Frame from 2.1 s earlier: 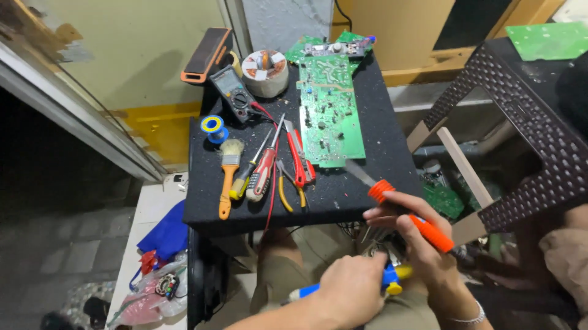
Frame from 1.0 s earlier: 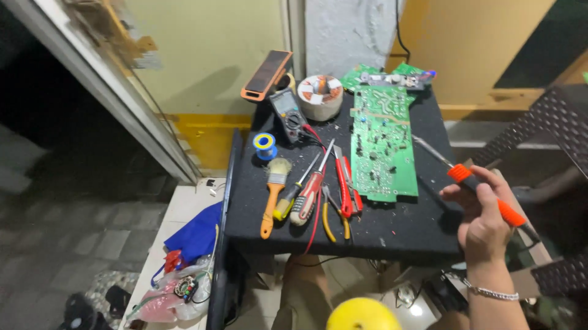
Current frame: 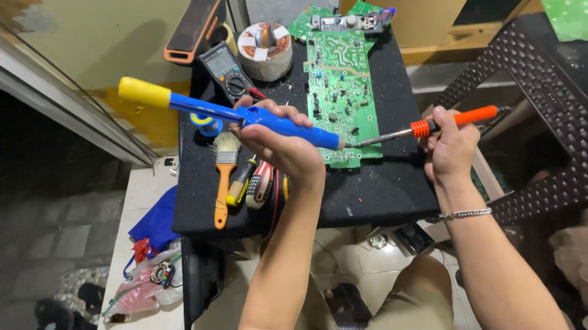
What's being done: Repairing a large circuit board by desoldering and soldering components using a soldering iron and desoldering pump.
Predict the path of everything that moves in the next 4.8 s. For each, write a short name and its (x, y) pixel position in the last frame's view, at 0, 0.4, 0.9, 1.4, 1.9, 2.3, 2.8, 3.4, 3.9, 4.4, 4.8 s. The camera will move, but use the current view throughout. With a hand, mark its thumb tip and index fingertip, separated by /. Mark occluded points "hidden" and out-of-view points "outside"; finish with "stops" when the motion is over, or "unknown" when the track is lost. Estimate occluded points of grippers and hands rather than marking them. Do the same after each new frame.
orange soldering iron: (434, 125) (434, 128) (433, 128) (454, 123) (384, 190) (440, 149) (423, 150) (442, 149) (462, 168) (437, 168) (452, 173)
blue and yellow desoldering pump: (243, 116) (253, 118) (254, 120) (209, 128) (278, 145) (403, 95) (394, 105) (390, 115) (388, 122) (362, 129) (370, 122)
large green and brown circuit board: (342, 97) (342, 97) (342, 97) (342, 97) (342, 97) (342, 97) (330, 80) (293, 78) (295, 97) (307, 120) (301, 100)
left hand: (239, 134)/(248, 99) (256, 137)/(264, 103) (261, 139)/(271, 103) (206, 151)/(228, 109) (280, 175)/(295, 142) (378, 136)/(332, 105) (365, 101)/(318, 75) (304, 57)/(295, 60) (277, 93)/(281, 89) (293, 130)/(293, 116) (307, 174)/(306, 156)
right hand: (444, 111)/(437, 123) (444, 113)/(442, 124) (442, 116)/(440, 125) (476, 111)/(459, 116) (358, 207)/(368, 188) (416, 163)/(434, 133) (391, 168)/(415, 137) (411, 172)/(438, 134) (419, 176)/(462, 154) (409, 193)/(429, 160) (450, 174)/(447, 151)

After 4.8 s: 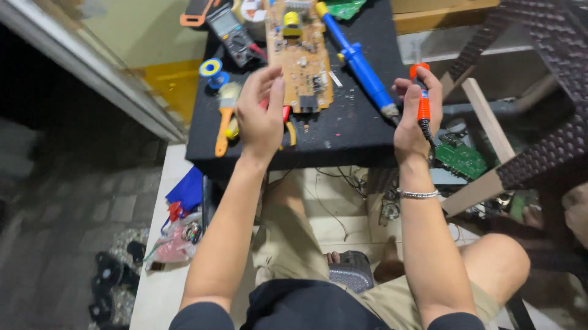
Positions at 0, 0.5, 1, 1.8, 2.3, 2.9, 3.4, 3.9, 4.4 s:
orange soldering iron: (421, 89) (460, 91) (379, 93) (387, 92) (391, 82) (388, 91) (370, 106) hidden hidden
left hand: (282, 84)/(281, 70) (359, 112)/(356, 89) (360, 112)/(345, 93) (358, 114)/(342, 100) (356, 117)/(339, 102) (355, 120)/(340, 104) (359, 121)/(345, 102) (356, 109)/(360, 87) (292, 73)/(271, 75)
right hand: (415, 87)/(419, 71) (480, 90)/(465, 94) (386, 91)/(380, 94) (392, 87)/(388, 93) (394, 78)/(393, 84) (395, 88)/(388, 97) (376, 109)/(371, 109) (416, 93)/(408, 94) (362, 86)/(358, 71)

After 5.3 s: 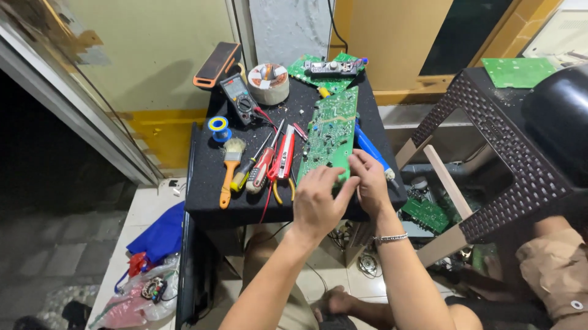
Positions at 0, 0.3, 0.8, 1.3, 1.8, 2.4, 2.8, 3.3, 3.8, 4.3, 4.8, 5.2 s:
large green and brown circuit board: (331, 136) (330, 140) (336, 125) (339, 126) (332, 121) (331, 123) (332, 125) (335, 126) (334, 129) (337, 131) stops
left hand: (353, 178)/(343, 175) (307, 161)/(297, 152) (321, 125)/(322, 134) (321, 124)/(328, 138) (323, 121)/(321, 136) (317, 125)/(321, 131) (317, 124)/(321, 133) (322, 122)/(322, 135) (322, 124)/(322, 139) stops
right hand: (349, 158)/(340, 151) (357, 163)/(350, 154) (374, 154)/(354, 154) (334, 175)/(338, 170) (334, 169)/(333, 167) (334, 177)/(335, 179) (335, 177)/(336, 180) (337, 178)/(339, 181) (338, 173)/(340, 178) (343, 177)/(345, 178) (347, 184)/(351, 183) (344, 186)/(348, 182)

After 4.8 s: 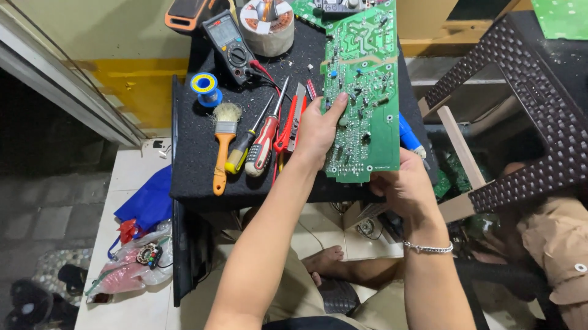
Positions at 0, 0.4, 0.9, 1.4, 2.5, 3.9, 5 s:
large green and brown circuit board: (362, 95) (360, 96) (353, 91) (352, 79) (332, 78) (332, 85) (381, 91)
left hand: (345, 90)/(339, 105) (346, 88)/(344, 105) (332, 90)/(339, 101) (329, 81)/(347, 103) (327, 105)/(346, 87) (313, 97)/(345, 95) (361, 92)/(357, 93)
right hand: (369, 162)/(373, 160) (365, 164)/(369, 160) (364, 156)/(365, 153) (338, 164)/(347, 140) (332, 199)/(341, 177) (346, 179)/(343, 180) (360, 173)/(367, 170)

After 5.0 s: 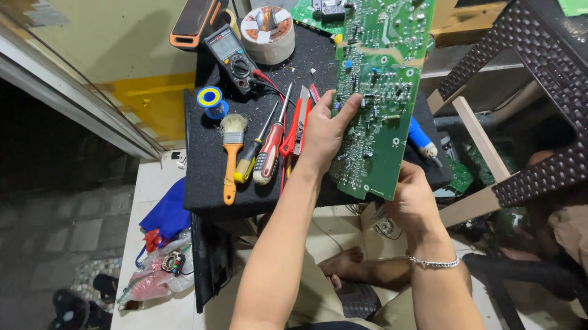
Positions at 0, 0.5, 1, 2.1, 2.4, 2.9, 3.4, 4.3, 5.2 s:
large green and brown circuit board: (380, 92) (379, 90) (379, 90) (358, 83) (348, 87) (339, 69) (333, 72) stops
red utility knife: (297, 124) (297, 124) (297, 124) (297, 124) (297, 124) (297, 124) (297, 124) (297, 124) (408, 65)
left hand: (359, 94)/(356, 95) (363, 93)/(358, 97) (362, 92)/(357, 97) (335, 89)/(338, 94) (331, 91)/(332, 93) (322, 73)/(317, 78) (348, 92)/(318, 69) (281, 199)/(285, 197) (314, 158)/(313, 157)
right hand: (364, 176)/(371, 173) (365, 175)/(372, 170) (363, 178)/(368, 172) (419, 164)/(414, 161) (429, 171)/(431, 165) (458, 191)/(457, 181) (416, 196)/(413, 188) (310, 177)/(303, 161) (406, 98)/(404, 78)

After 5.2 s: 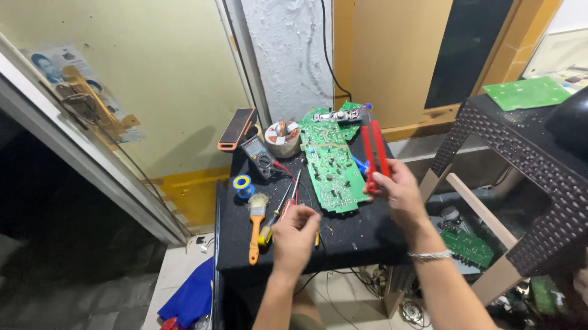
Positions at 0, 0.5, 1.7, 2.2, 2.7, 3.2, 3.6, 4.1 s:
red utility knife: (375, 154) (378, 165) (355, 128) (358, 131) (361, 130) (373, 123) (353, 139) (352, 142)
left hand: (315, 220)/(315, 219) (313, 207)/(314, 202) (339, 143)/(336, 132) (343, 144)/(335, 136) (346, 144)/(346, 143) (335, 135)/(335, 136) (334, 134)/(333, 134) (337, 138)/(338, 137)
right hand: (377, 175)/(375, 162) (383, 181)/(385, 172) (345, 144)/(345, 136) (345, 146)/(349, 138) (348, 144)/(350, 136) (367, 131)/(370, 121) (350, 142)/(346, 128) (351, 143)/(346, 132)

